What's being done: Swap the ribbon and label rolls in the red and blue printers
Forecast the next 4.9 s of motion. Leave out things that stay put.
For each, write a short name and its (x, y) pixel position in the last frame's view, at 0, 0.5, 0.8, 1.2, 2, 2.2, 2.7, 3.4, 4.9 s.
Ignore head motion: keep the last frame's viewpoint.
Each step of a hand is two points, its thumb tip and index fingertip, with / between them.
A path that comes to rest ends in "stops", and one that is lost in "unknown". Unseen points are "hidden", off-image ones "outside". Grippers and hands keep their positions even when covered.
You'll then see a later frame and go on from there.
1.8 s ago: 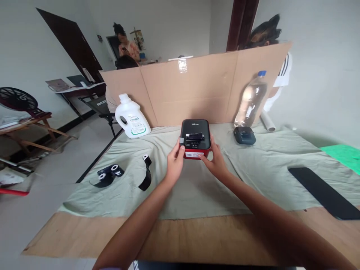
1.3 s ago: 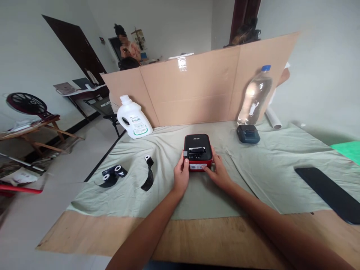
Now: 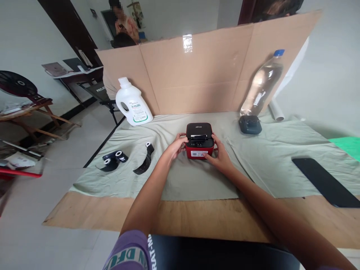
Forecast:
black ribbon roll with white core: hidden hidden hidden hidden (139, 137) (129, 145) (133, 136) (124, 140) (137, 151)
right hand: (204, 154)/(211, 135) (204, 153)/(214, 133) (211, 148)/(211, 135) (199, 136)/(197, 138) (134, 137)/(133, 132) (126, 142)/(124, 138) (130, 133)/(130, 130) (125, 141)/(127, 137) (148, 150)/(149, 146)

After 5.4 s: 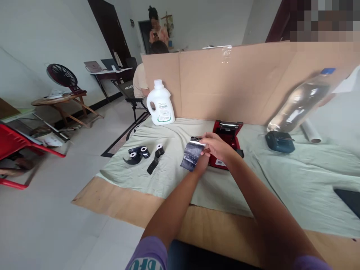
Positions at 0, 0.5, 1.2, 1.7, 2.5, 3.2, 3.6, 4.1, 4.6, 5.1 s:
black ribbon roll with white core: (196, 142) (234, 138) (224, 143) (220, 141) (223, 144) (226, 146) (228, 147) hidden hidden hidden
right hand: (198, 143)/(203, 140) (235, 134)/(235, 134) (223, 143)/(225, 146) (221, 145)/(222, 139) unknown

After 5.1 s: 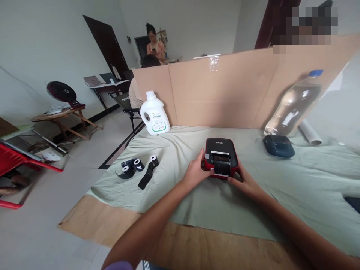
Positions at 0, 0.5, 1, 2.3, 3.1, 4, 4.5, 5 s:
red and black label printer: (221, 157) (163, 132) (159, 137) stops
small dark blue printer: (279, 146) (279, 146) (279, 146) (220, 154) (219, 159) stops
left hand: (214, 173)/(203, 147) (159, 141)/(158, 130) (153, 145)/(150, 133) (234, 225)/(239, 205) (205, 155)/(202, 154) (210, 155)/(209, 157) (208, 153)/(213, 151) unknown

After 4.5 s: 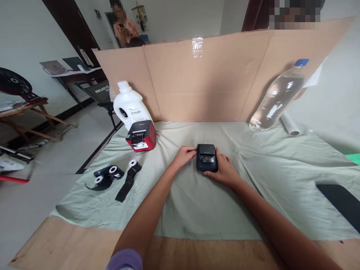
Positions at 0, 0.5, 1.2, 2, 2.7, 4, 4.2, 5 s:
black ribbon roll with white core: (135, 166) (135, 166) (135, 166) (135, 166) (143, 154) (206, 159) hidden hidden
thin black ribbon roll: hidden (206, 149) (196, 143) (148, 166) stops
right hand: (204, 172)/(216, 145) (204, 172)/(213, 146) (204, 171)/(213, 147) (204, 170)/(211, 147) (206, 164)/(212, 144) (209, 140)/(208, 135) (209, 145)/(205, 141) (211, 151)/(209, 147)

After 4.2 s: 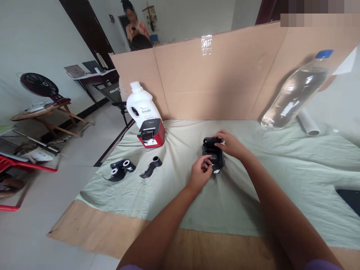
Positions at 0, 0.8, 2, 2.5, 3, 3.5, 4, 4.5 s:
red and black label printer: (151, 133) (151, 133) (151, 133) (151, 133) (196, 141) (208, 154) stops
small dark blue printer: (214, 157) (213, 157) (266, 137) (269, 139) stops
left hand: (211, 166)/(212, 157) (209, 172)/(207, 150) (242, 144)/(245, 127) (141, 135)/(142, 132) (185, 150)/(183, 140) (198, 161)/(195, 149) (196, 160)/(195, 154) (197, 164)/(195, 151)
right hand: (216, 144)/(212, 139) (219, 149)/(217, 145) (269, 132)/(271, 122) (152, 145)/(161, 125) (196, 159)/(210, 133) (209, 171)/(223, 145) (212, 171)/(220, 145) (225, 149)/(218, 142)

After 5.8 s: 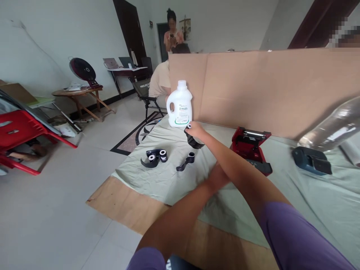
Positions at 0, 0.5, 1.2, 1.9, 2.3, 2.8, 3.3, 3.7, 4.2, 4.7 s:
red and black label printer: (251, 156) (249, 157) (252, 161) (257, 164) (258, 166) (259, 165) (258, 160) (256, 161) (256, 160) (253, 161)
black ribbon roll with white core: (190, 131) (188, 137) stops
thin black ribbon roll: (191, 157) (191, 157) (199, 153) (257, 151) (248, 156) (253, 160) hidden hidden hidden hidden
left hand: (239, 168)/(240, 159) (240, 172)/(239, 154) (234, 167)/(236, 157) (241, 172)/(238, 156) (245, 175)/(244, 159) (249, 172)/(251, 166) (248, 171)/(248, 158) (245, 171)/(243, 159) (243, 166)/(243, 153) (237, 153)/(238, 147)
right hand: (187, 131)/(188, 130) (187, 136)/(185, 135) (206, 157)/(196, 149) (259, 152)/(251, 146) (243, 153)/(239, 153) (271, 136)/(265, 139) (265, 160)/(264, 147) stops

